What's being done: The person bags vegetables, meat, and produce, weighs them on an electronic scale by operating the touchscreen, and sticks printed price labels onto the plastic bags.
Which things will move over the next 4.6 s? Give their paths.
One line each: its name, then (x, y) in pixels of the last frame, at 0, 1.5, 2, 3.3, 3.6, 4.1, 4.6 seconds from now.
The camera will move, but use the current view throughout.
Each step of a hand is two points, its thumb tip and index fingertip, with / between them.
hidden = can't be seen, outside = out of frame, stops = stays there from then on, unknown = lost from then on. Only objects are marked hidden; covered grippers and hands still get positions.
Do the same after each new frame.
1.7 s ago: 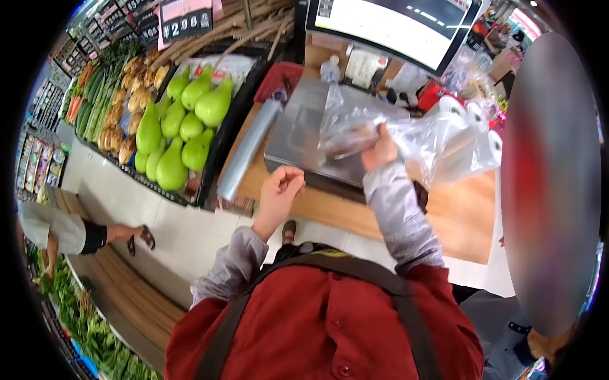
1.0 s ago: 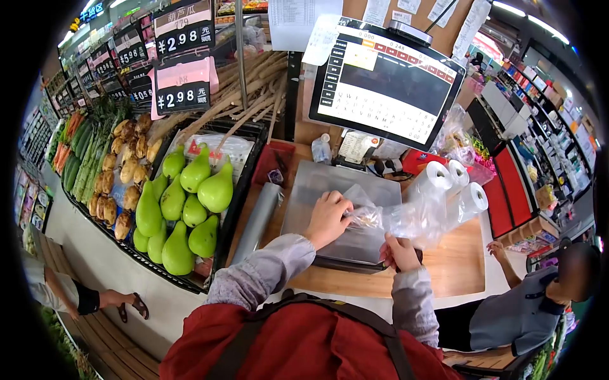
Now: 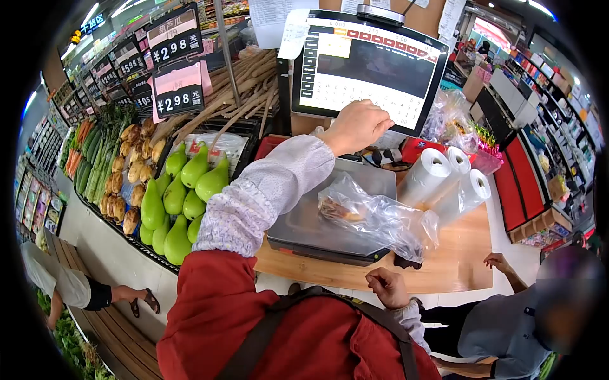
clear bag with brownish food item: (366, 214) (366, 214) (366, 225) (364, 229) (406, 237) (469, 272) (474, 264)
left hand: (390, 126)/(383, 127) (344, 215)/(348, 182) (326, 234)/(332, 232) (345, 230)/(358, 204) (351, 228)/(357, 201) (345, 246)/(347, 232) (351, 256)/(352, 242)
right hand: (369, 280)/(371, 278) (388, 270)/(395, 263) (372, 278)/(375, 277) (375, 248)/(384, 236) (425, 228)/(428, 220) (489, 261)/(491, 260) (493, 250)/(494, 250)

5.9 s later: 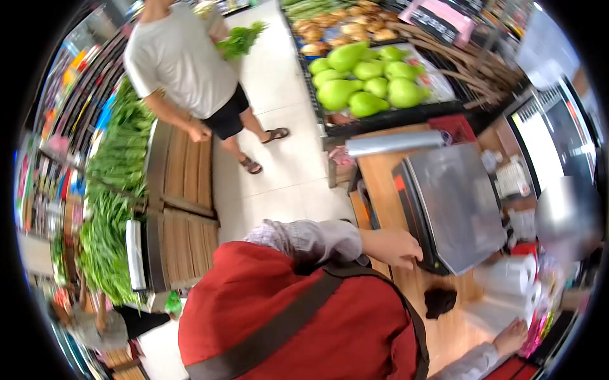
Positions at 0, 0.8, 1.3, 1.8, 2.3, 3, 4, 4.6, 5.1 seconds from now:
clear plastic produce bag: hidden (479, 335) (456, 343) (455, 331) (452, 312) (317, 175) (284, 146) (283, 157) (274, 140)
white roll of plastic bags: (500, 313) (506, 329) (511, 337) (514, 336) (502, 324) stops
left hand: (410, 269)/(419, 260) (505, 335)/(520, 328) (501, 352)/(518, 335) (508, 348)/(522, 334) (444, 318)/(444, 305) (323, 169)/(317, 165) (265, 171)/(267, 175) (262, 169)/(261, 164) (261, 147)/(255, 133)
right hand: (520, 322)/(523, 323) (484, 355)/(481, 356) (442, 348)/(440, 351) (380, 370)/(379, 369) (445, 307)/(442, 309) (338, 139)/(337, 146) (319, 136)/(314, 126) (319, 167)/(314, 158) (298, 129)/(303, 119)

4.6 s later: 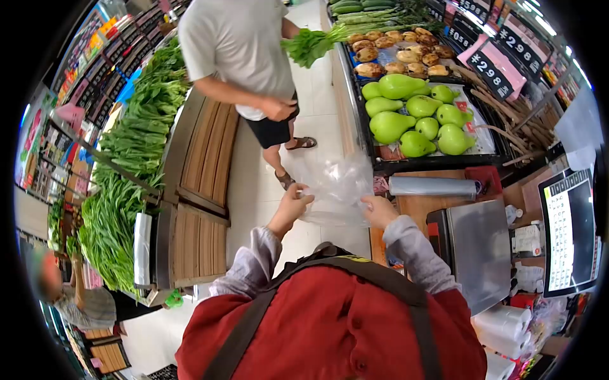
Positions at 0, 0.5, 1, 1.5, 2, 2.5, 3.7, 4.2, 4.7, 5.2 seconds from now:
clear plastic produce bag: (337, 190) (334, 173) (321, 167) (321, 188) (322, 182) (327, 169) (510, 249) (529, 262) (506, 241) (497, 246)
bunch of leafy greens: (312, 45) (312, 45) (312, 45) (312, 45) (312, 45) (316, 144) (509, 250) (528, 269) (504, 245) (493, 250)
left hand: (312, 198)/(310, 191) (316, 175)/(308, 155) (299, 172)/(302, 154) (300, 187)/(304, 155) (306, 174)/(310, 153) (303, 160)/(306, 150) (467, 224)/(483, 222) (454, 236)/(462, 235) (477, 211)/(477, 213) (464, 204)/(463, 208)
right hand: (366, 203)/(361, 192) (358, 164)/(361, 152) (341, 149)/(341, 128) (340, 160)/(337, 153) (348, 163)/(342, 148) (349, 154)/(351, 138) (556, 223)/(560, 210) (514, 222)/(532, 210) (548, 228)/(548, 225) (574, 220)/(581, 219)

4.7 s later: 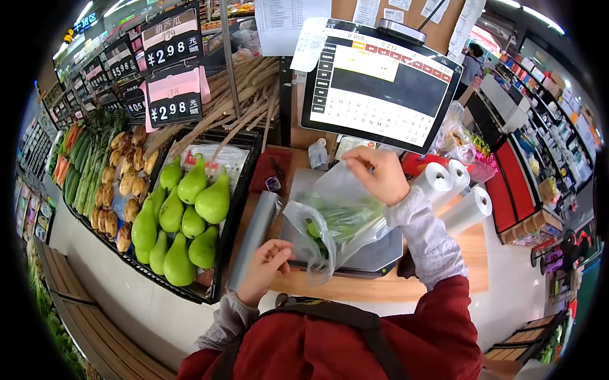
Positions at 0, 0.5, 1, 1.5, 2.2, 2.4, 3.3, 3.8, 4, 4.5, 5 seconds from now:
clear plastic produce bag: (338, 217) (339, 217) (339, 217) (342, 224) (335, 219) (332, 215) (345, 211) (441, 277) (462, 287) (490, 232) (472, 216)
bunch of leafy greens: (341, 218) (341, 220) (341, 220) (348, 220) (336, 218) (330, 217) (343, 230) (426, 283) (453, 294) (485, 238) (467, 221)
white price label: hidden hidden hidden hidden (387, 209) (357, 212) (424, 267) (463, 302) hidden hidden hidden
left hand: (287, 251)/(290, 248) (274, 260)/(279, 259) (312, 265)/(315, 254) (339, 253)/(335, 236) (335, 256)/(338, 258) (331, 258)/(334, 260) (303, 235)/(296, 205) (339, 264)/(345, 242) (356, 269)/(361, 255) (405, 271)/(404, 265) (408, 270)/(407, 265)
right hand: (353, 163)/(349, 158) (368, 100)/(374, 87) (412, 181)/(416, 175) (389, 282)/(398, 270) (396, 208)/(393, 217) (352, 217)/(366, 214) (385, 199)/(384, 198) (496, 272)/(495, 264) (508, 277)/(504, 272) (513, 226)/(510, 224) (487, 188)/(486, 188)

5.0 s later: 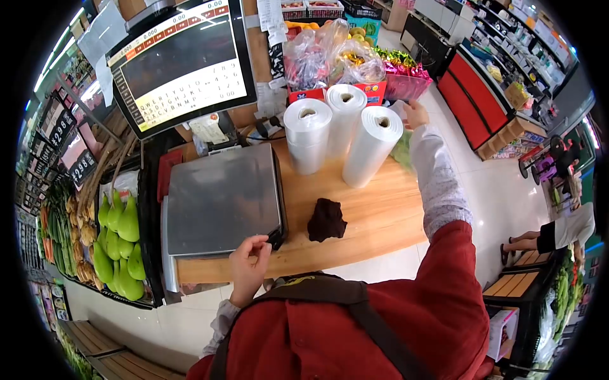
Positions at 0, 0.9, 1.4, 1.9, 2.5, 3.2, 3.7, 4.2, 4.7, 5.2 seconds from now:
white roll of plastic bags: (371, 145) (364, 152) (371, 155) (374, 151) (385, 149) (377, 150) (376, 151) (387, 160) (387, 156) (379, 155)
left hand: (266, 246)/(265, 240) (272, 257)/(270, 251) (293, 240)/(291, 234) (385, 122)/(374, 119) (366, 111)/(372, 113) (357, 110)/(359, 110) (359, 109)/(359, 108) (378, 143)/(386, 125) (404, 141)/(392, 121) (395, 141)/(382, 118)
right hand: (402, 103)/(404, 104) (352, 117)/(360, 121) (507, 167)/(481, 138) (434, 138)/(420, 138) (396, 125)/(390, 119) (403, 129)/(402, 125) (399, 154)/(401, 155) (367, 205)/(376, 208) (388, 223)/(391, 218) (379, 265)/(387, 264)

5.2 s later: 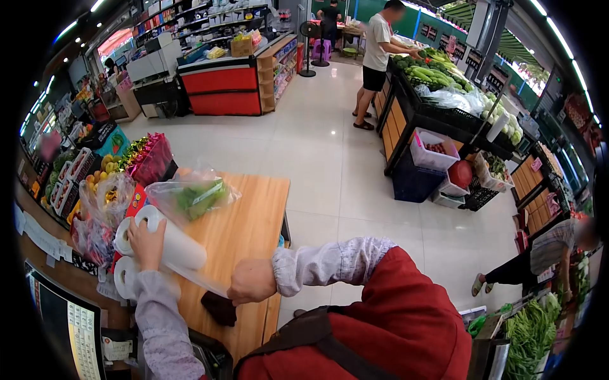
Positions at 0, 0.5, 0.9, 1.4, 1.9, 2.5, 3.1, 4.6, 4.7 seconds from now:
clear plastic produce bag: (200, 279) (249, 292) (243, 283) (221, 306) (198, 344) (206, 353) (213, 330) (211, 339) (220, 333)
left hand: (163, 224)/(144, 223) (163, 218)/(143, 222) (200, 243)/(176, 227) (207, 307)/(196, 302) (203, 348)/(196, 349) (202, 355)/(189, 359) (177, 336)/(181, 334) (181, 358)/(170, 350) (204, 369)/(196, 355)
right hand: (237, 305)/(244, 294) (317, 305)/(319, 298) (281, 269)/(284, 264) (226, 300)/(231, 297) (193, 344)/(197, 341) (192, 338)/(199, 332) (254, 321)/(246, 317) (254, 325)/(237, 314) (257, 289)/(239, 285)

